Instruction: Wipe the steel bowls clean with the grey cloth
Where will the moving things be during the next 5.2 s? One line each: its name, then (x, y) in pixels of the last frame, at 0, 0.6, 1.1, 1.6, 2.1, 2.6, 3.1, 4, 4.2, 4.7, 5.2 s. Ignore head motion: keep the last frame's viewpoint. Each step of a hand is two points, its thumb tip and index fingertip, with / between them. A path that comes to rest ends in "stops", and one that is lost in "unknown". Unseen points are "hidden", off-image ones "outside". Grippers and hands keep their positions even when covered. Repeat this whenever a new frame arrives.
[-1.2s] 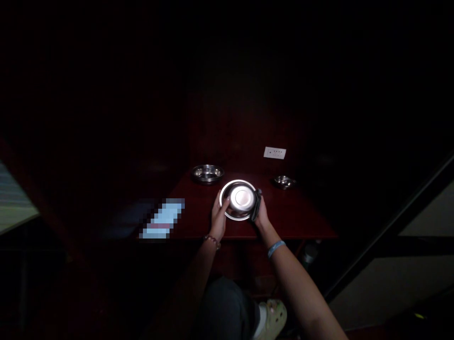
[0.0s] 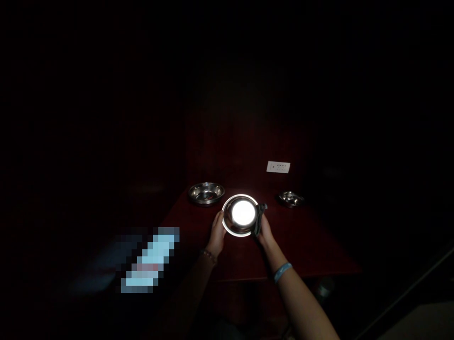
steel bowl: (241, 215) (237, 217) (240, 225) (242, 229) stops
grey cloth: (259, 219) (253, 223) (258, 228) (261, 232) stops
left hand: (225, 211)/(228, 209) (222, 218)/(223, 216) (223, 224)/(226, 222) (223, 229)/(228, 226) stops
right hand: (258, 208)/(251, 207) (254, 213)/(249, 211) (258, 215)/(251, 214) (262, 221)/(256, 220) (261, 225)/(256, 223) (261, 223)/(256, 221) (260, 223)/(255, 222) (264, 221)/(256, 221) stops

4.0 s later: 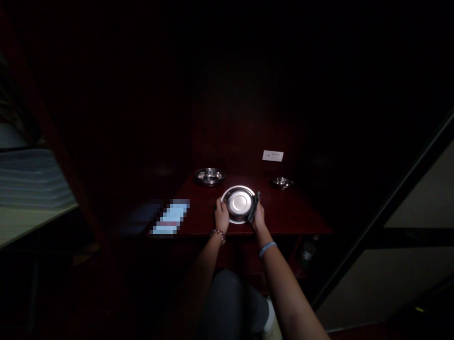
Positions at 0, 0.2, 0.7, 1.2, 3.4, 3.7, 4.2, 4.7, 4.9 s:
left hand: (223, 203)/(226, 199) (223, 203)/(226, 199) (223, 202)/(226, 199) (223, 203)/(225, 200) (234, 201)/(226, 195) stops

